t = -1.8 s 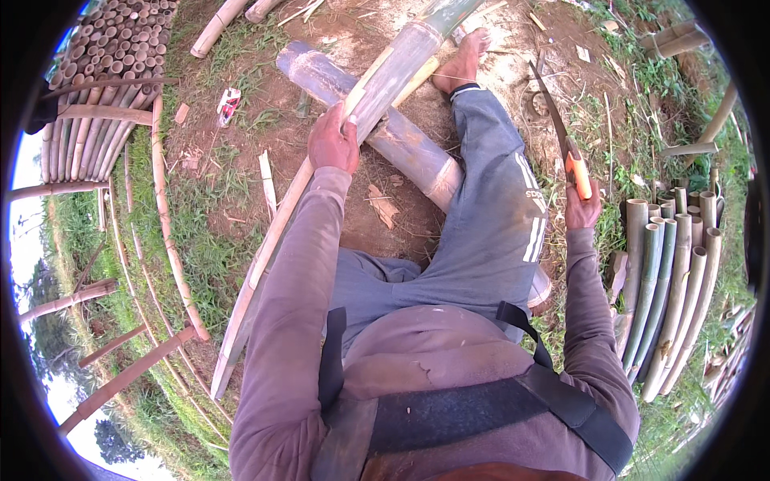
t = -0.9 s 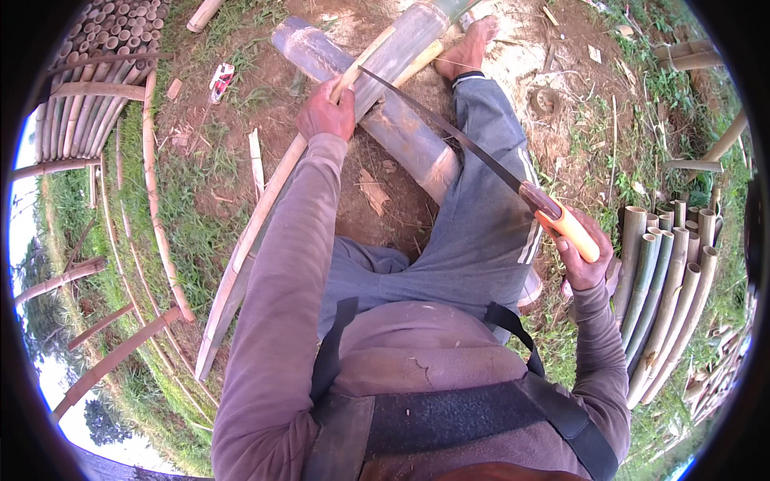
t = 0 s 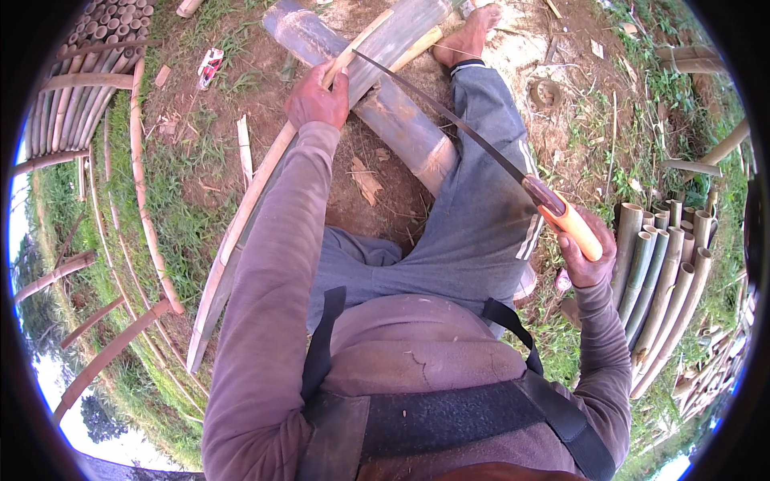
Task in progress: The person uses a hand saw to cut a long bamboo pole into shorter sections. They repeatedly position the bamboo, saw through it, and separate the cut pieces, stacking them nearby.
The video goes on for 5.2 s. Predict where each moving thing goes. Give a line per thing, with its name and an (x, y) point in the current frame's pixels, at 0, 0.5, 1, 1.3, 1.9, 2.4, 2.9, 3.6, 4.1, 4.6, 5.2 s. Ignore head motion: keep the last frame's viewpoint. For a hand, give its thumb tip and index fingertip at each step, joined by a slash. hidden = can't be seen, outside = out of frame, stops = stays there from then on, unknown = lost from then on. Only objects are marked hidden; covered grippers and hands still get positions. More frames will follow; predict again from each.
hand saw with orange handle: (505, 165) (504, 165) (505, 163) (559, 187) (434, 94) (412, 90) (410, 87) (433, 108) (385, 75) (331, 122) (310, 101)
long gray-green bamboo pole: (371, 65) (365, 68) (368, 67) (351, 86) (324, 107) (360, 66) (363, 65) (359, 64) (353, 70) (325, 103) (322, 107)
thin bamboo measuring strip: (269, 164) (267, 170) (267, 170) (254, 199) (225, 338) (208, 333) stops
left hand: (343, 71)/(329, 64) (343, 71)/(328, 65) (344, 71)/(328, 63) (310, 130)/(301, 114) (278, 255)/(261, 237) (356, 58)/(335, 61) (356, 57)/(331, 61) (359, 60)/(333, 61) (340, 133)/(311, 99) (313, 167)/(283, 135) (311, 166)/(282, 134)
right hand: (559, 236)/(572, 207) (555, 234)/(568, 206) (558, 233)/(569, 207) (604, 274)/(606, 244) (488, 155)/(495, 146) (466, 154)/(483, 139) (463, 153)/(478, 141) (480, 173)/(496, 166) (432, 132)/(445, 114) (377, 173)/(383, 134) (364, 149)/(371, 116)

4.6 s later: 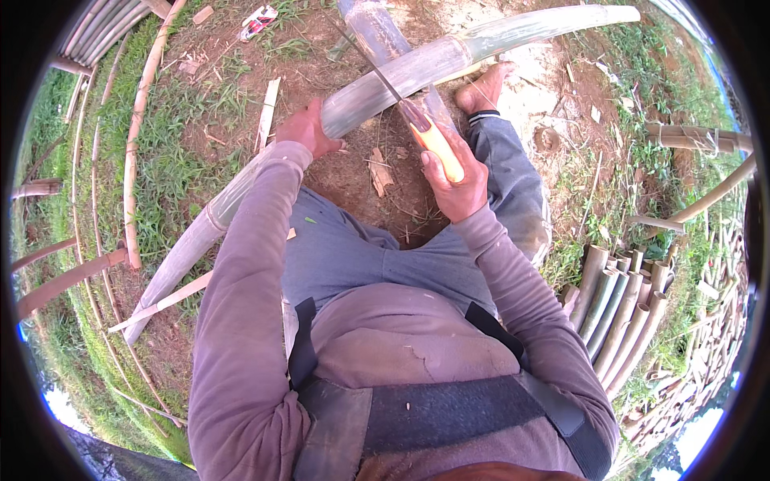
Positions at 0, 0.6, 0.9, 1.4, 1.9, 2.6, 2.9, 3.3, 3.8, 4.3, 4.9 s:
hand saw with orange handle: (399, 101) (386, 78) (449, 178) (444, 177) (434, 158) (435, 156) (411, 117) (387, 75) (387, 76) (392, 83) (410, 114)
right hand: (425, 157)/(440, 126) (419, 133)/(431, 109) (476, 240)/(491, 208) (474, 236)/(487, 207) (462, 222)/(476, 192) (466, 212)/(475, 185) (447, 183)/(460, 155) (415, 129)/(428, 106) (418, 131)/(430, 107) (428, 137)/(437, 113) (447, 172)/(462, 161)

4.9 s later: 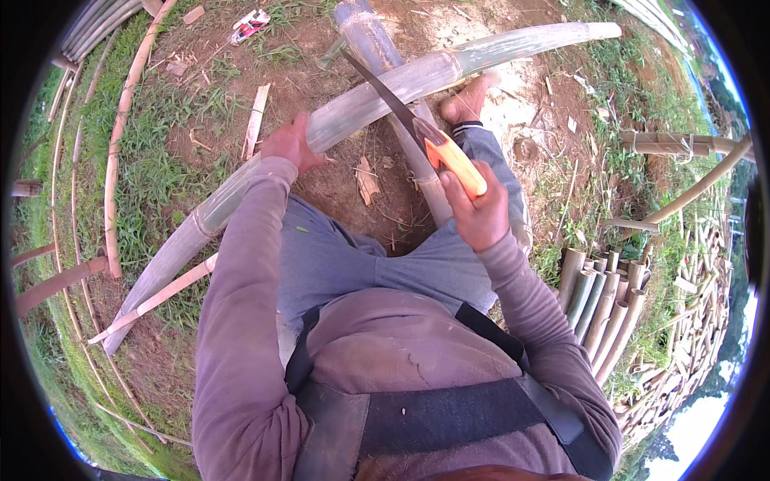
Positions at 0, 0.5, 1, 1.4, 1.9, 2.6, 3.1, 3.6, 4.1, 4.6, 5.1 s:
hand saw with orange handle: (411, 124) (398, 105) (399, 91) (394, 92) (406, 116) (390, 89) (383, 78) (381, 76) (388, 87) (402, 110) (409, 126)
right hand: (444, 180)/(457, 170) (414, 155)/(426, 146) (414, 151)/(428, 147) (425, 154)/(435, 147) (431, 175)/(441, 167) (415, 142)/(427, 136) (408, 118)/(423, 118) (411, 127)/(423, 126) (418, 142)/(430, 137) (429, 158)/(440, 154) (436, 171)/(447, 166)

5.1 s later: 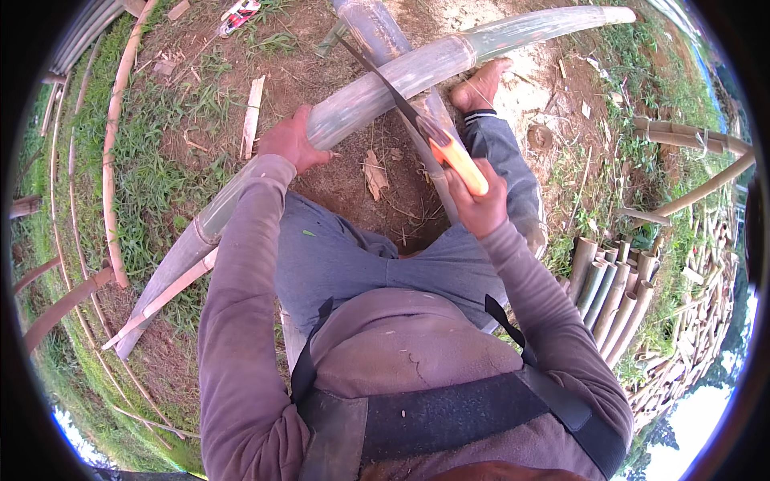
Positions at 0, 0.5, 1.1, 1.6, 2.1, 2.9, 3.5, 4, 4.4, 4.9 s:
hand saw with orange handle: (415, 120) (426, 134) (389, 74) (401, 91) (414, 117) (452, 189) (452, 179) (451, 172) (444, 150) (451, 149)
left hand: (327, 157)/(308, 109) (326, 158)/(306, 109) (324, 157)/(303, 108) (327, 158)/(307, 108) (326, 157)/(305, 109) (317, 163)/(296, 120) (322, 158)/(300, 113) (319, 158)/(298, 114) (316, 158)/(293, 113) (310, 156)/(291, 110)
right hand: (446, 171)/(458, 164) (452, 184)/(464, 174) (420, 135)/(434, 128) (427, 141)/(441, 134) (442, 168)/(453, 162) (476, 255)/(485, 246) (474, 237)/(482, 229) (467, 228)/(476, 217) (462, 218)/(469, 210) (454, 211)/(463, 204)

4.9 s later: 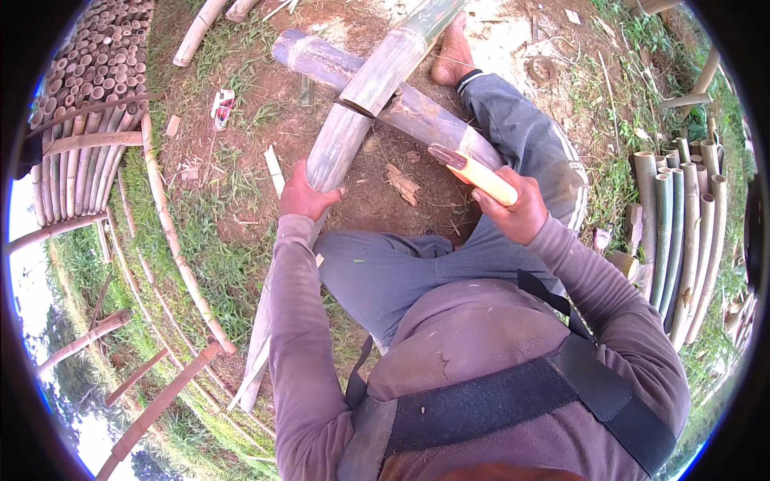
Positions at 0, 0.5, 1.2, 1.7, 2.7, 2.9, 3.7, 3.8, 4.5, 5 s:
hand saw with orange handle: (427, 148) (428, 134) (557, 87) stops
long gray-green bamboo pole: (360, 103) (364, 104) outside stops
cut bamboo section: hidden hidden (286, 265) (286, 265) (305, 332) (345, 368) (372, 402) (373, 407) hidden hidden
thin bamboo measuring strip: (256, 366) (256, 366) (256, 366) (226, 327) (250, 340) stops
left hand: (339, 193)/(307, 161) (337, 186)/(307, 160) (303, 307)/(296, 320) (256, 276)/(259, 280) (293, 369)/(296, 352) (335, 399)/(335, 382) (357, 363)/(350, 374) (358, 360)/(347, 372) (347, 318)/(333, 318) (354, 134)/(309, 116)
right hand: (474, 197)/(482, 185) (478, 192)/(489, 173) (551, 116)/(562, 105) (370, 193)/(349, 174) (359, 151)/(300, 144) (365, 203)/(304, 203) (373, 189)/(355, 168) (443, 145)/(435, 120) (473, 177)/(478, 154) (482, 178)/(488, 160)

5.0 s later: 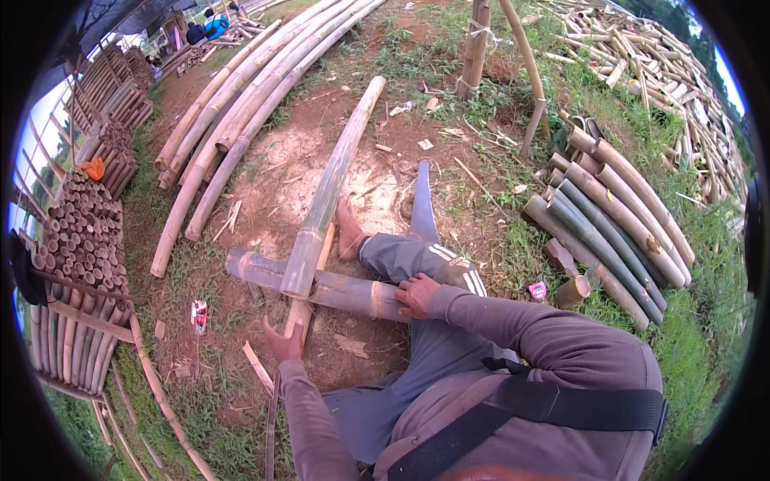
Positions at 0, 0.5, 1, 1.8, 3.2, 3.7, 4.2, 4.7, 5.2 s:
long gray-green bamboo pole: (332, 180) (328, 200) (287, 372) (288, 368) (323, 369) (317, 358) (317, 358) (317, 358) (280, 369)
thin bamboo measuring strip: (272, 427) (272, 427) (272, 427) (272, 427) (277, 413) (304, 419) (289, 335) (242, 342) (241, 325)
left hand: (299, 322)/(264, 317) (309, 313)/(277, 308) outside (287, 448)/(258, 453) (295, 433)/(268, 435) (320, 369)/(305, 375) (300, 353)/(284, 346) (252, 359)/(234, 351) (304, 425)/(277, 410)
right hand: (403, 313)/(402, 299) (403, 303)/(404, 288) (346, 290)/(345, 268) (280, 328)/(242, 321) (313, 233)/(298, 235) (331, 272)/(306, 267) (318, 244)/(292, 235) (394, 290)/(386, 275) (304, 346)/(315, 333)

